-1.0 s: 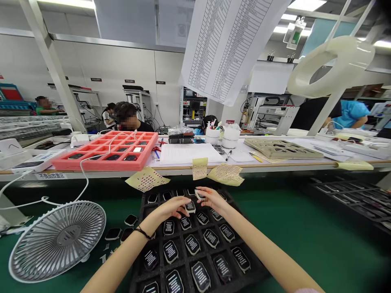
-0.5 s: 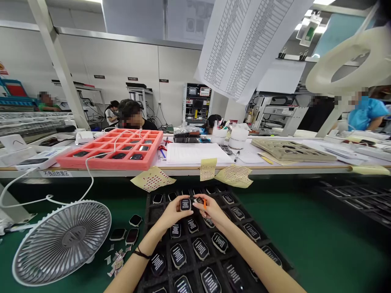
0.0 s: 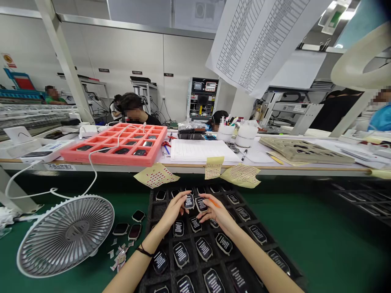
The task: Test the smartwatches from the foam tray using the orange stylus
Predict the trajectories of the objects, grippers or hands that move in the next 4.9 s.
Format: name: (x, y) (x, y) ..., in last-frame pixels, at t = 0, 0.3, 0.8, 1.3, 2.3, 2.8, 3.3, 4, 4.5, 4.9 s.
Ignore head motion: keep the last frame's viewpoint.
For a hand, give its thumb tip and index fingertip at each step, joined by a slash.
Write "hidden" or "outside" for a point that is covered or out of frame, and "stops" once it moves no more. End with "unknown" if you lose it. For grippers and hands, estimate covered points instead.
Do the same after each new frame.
left hand: (187, 196)/(192, 193) (189, 198)/(192, 193) (189, 199)/(191, 192) (194, 203)/(192, 191) (188, 198)/(192, 194) (189, 197)/(192, 193) (187, 196)/(190, 190) (188, 197)/(189, 188) (189, 198)/(189, 189) (186, 195)/(190, 191)
right hand: (203, 200)/(199, 196) (202, 202)/(200, 197) (197, 213)/(199, 197) (200, 207)/(201, 196) (202, 204)/(199, 197) (202, 202)/(200, 198) (204, 201)/(201, 197) (200, 207)/(199, 197) (201, 204)/(199, 197) (203, 201)/(201, 200)

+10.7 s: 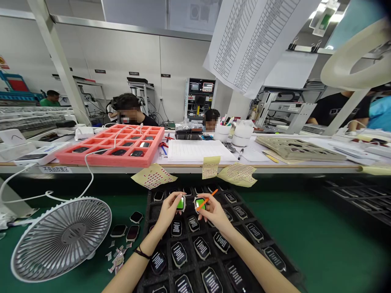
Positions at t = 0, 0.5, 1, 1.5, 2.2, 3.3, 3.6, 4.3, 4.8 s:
orange stylus: (206, 200) (206, 199) (201, 203) (201, 207) (201, 209) (228, 208) (228, 212) (226, 216) (224, 216)
smartwatch with silver case: (180, 203) (182, 202) (190, 209) (193, 212) stops
smartwatch with silver case: (200, 204) (199, 202) (197, 208) (198, 210) stops
left hand: (183, 195)/(186, 196) (183, 195)/(187, 192) (191, 214)/(196, 199) (196, 218)/(198, 201) stops
right hand: (196, 208)/(198, 198) (198, 205)/(198, 194) (197, 204)/(193, 196) (196, 211)/(193, 198) (197, 216)/(193, 203) (230, 200)/(216, 210) (226, 205)/(212, 213) (217, 211)/(207, 218) (215, 211)/(205, 218)

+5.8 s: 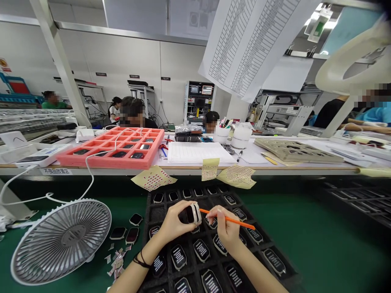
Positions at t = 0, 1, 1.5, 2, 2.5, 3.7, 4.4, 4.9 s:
orange stylus: (227, 219) (217, 228) (207, 233) (206, 225) (233, 216) hidden (221, 197) hidden
smartwatch with silver case: (194, 214) (192, 211) (185, 211) (186, 203) (175, 209) (160, 212) stops
smartwatch with silver case: (199, 213) (199, 211) (192, 210) (190, 203) (177, 208) (174, 211) hidden hidden
smartwatch with silver case: (154, 233) (154, 233) (154, 233) (154, 233) (154, 233) (158, 236) (181, 209) (186, 206)
smartwatch with silver case: (230, 199) (230, 199) (230, 199) (230, 199) hidden (231, 199) (213, 204) (200, 211)
left hand: (198, 223)/(198, 204) (195, 212)/(201, 212) (189, 208)/(198, 210) (188, 204)/(192, 201) (176, 214)/(173, 203) (157, 242)/(157, 230) (187, 218)/(182, 202) (187, 205)/(186, 199)
right hand: (219, 211)/(209, 219) (205, 220)/(202, 229) (200, 227)/(196, 231) (199, 226)/(197, 227) (226, 213)/(227, 217) (229, 191)/(226, 196) (211, 194)/(211, 197) (199, 202)/(200, 204)

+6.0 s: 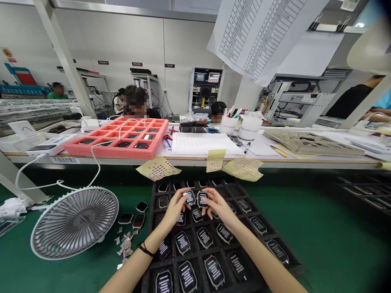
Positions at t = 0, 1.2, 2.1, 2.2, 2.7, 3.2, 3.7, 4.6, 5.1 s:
left hand: (188, 195)/(191, 190) (191, 197)/(191, 190) (190, 196)/(191, 191) (188, 194)/(191, 191) (189, 194)/(191, 191) (193, 201)/(190, 189) (190, 196)/(190, 189) (191, 197)/(192, 193) (191, 196)/(195, 198)

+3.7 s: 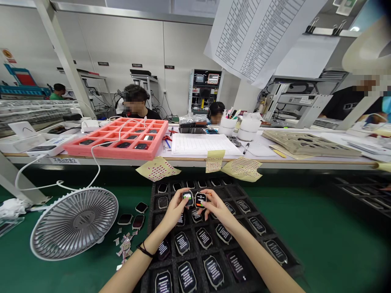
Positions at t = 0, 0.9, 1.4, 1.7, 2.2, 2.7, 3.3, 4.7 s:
left hand: (189, 197)/(190, 190) (191, 197)/(191, 193) (190, 197)/(194, 198) (192, 200)/(193, 192) (190, 198)/(193, 191) (192, 200)/(191, 189) (193, 200)/(195, 196) (193, 202)/(191, 186)

